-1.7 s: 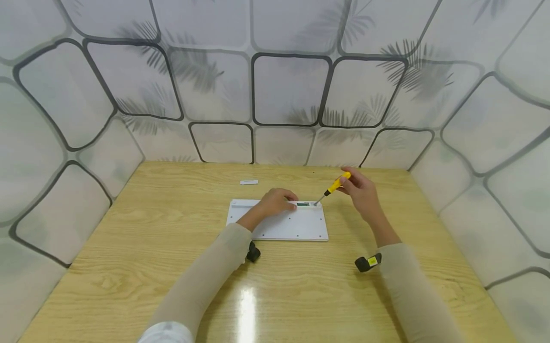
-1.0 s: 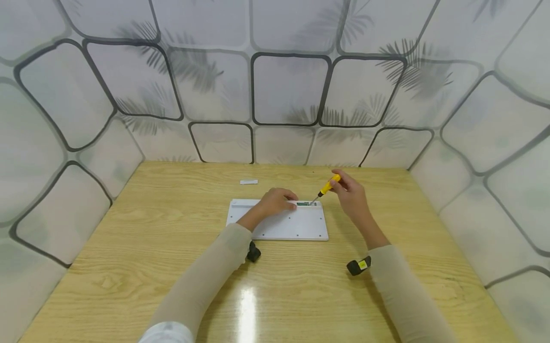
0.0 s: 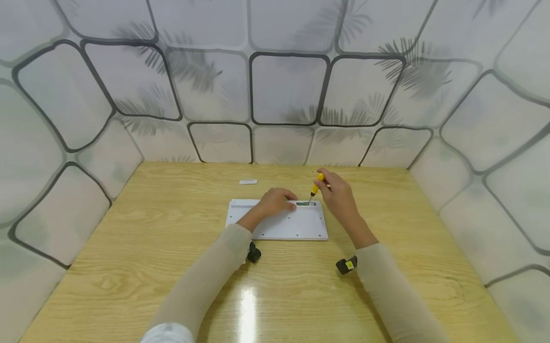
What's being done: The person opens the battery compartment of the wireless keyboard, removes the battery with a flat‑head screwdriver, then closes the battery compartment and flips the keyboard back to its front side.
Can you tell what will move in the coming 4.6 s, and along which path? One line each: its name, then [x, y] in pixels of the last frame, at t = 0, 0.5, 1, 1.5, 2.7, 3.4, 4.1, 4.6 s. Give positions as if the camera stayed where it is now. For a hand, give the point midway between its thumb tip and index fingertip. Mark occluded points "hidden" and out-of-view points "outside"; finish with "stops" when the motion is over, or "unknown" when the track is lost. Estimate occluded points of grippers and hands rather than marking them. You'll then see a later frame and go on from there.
yellow-handled screwdriver: [315, 188] [311, 190] [325, 189] [333, 195] [334, 200] [334, 200] [336, 199] [338, 196]
right hand: [314, 177] [310, 179] [330, 178] [343, 186] [346, 193] [347, 193] [348, 192] [351, 191]

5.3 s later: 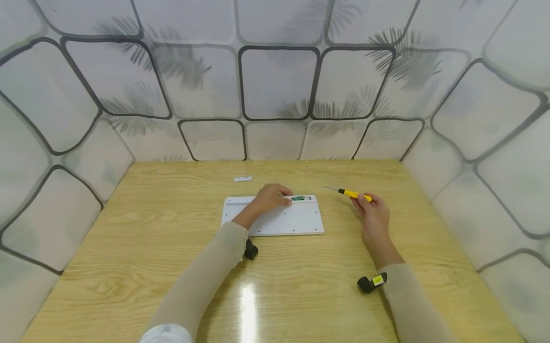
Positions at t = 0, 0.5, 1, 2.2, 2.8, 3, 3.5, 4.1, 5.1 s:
yellow-handled screwdriver: [349, 193] [358, 202] [353, 204] stops
right hand: [360, 194] [368, 203] [360, 207] [355, 208] [357, 204] [349, 199] [316, 195] [309, 197] [309, 196]

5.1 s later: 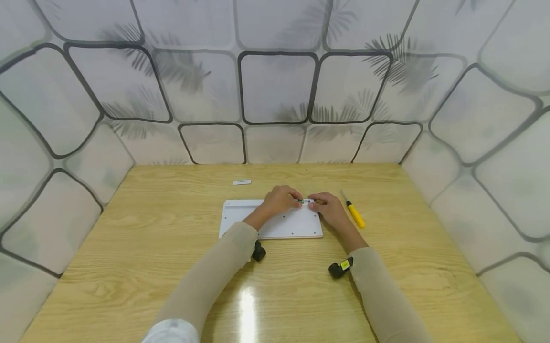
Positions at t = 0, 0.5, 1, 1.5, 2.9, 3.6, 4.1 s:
green battery: [297, 200] [296, 197] [297, 195] [297, 191] [280, 191] [259, 188] [245, 187]
left hand: [302, 201] [303, 198] [303, 195] [302, 192] [282, 193] [260, 189] [247, 187]

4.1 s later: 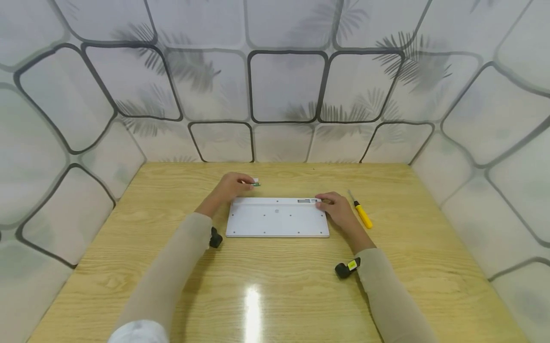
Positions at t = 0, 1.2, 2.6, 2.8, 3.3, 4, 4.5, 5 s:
small white battery cover: [253, 180] [253, 180] [250, 180] [250, 180] [250, 180] [255, 176] [269, 177] [290, 185]
left hand: [254, 185] [249, 188] [250, 178] [252, 180] [250, 180] [255, 176] [269, 176] [291, 184]

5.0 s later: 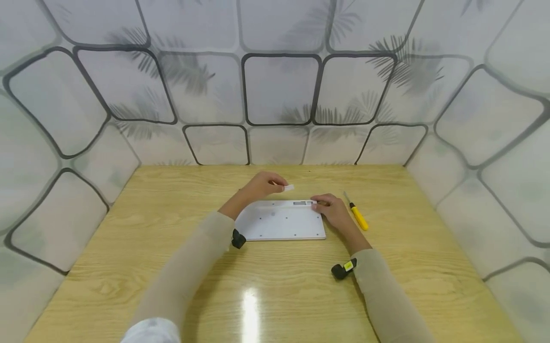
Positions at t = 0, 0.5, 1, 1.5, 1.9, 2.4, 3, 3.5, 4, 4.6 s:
small white battery cover: [285, 188] [295, 196] [303, 199] [308, 202] stops
left hand: [286, 187] [296, 194] [304, 197] stops

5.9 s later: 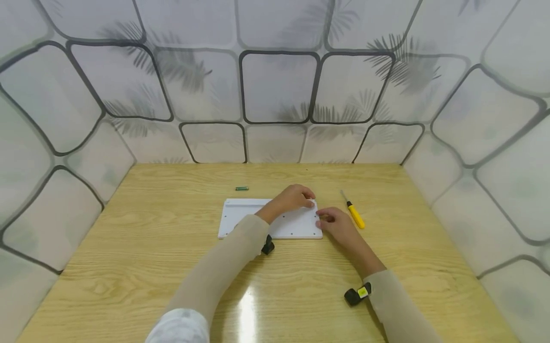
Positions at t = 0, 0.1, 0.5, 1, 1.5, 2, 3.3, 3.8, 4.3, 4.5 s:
white wireless keyboard: [271, 218] [271, 218] [271, 218] [271, 219] [272, 214] [279, 205] [293, 188] [292, 187] [285, 187] [280, 187]
left hand: [314, 200] [315, 201] [315, 202] [315, 201] [316, 193] [316, 177] [307, 138] [300, 134] [290, 131] [281, 132]
right hand: [316, 217] [316, 218] [316, 221] [317, 221] [319, 215] [323, 200] [325, 158] [313, 155] [302, 156] [292, 163]

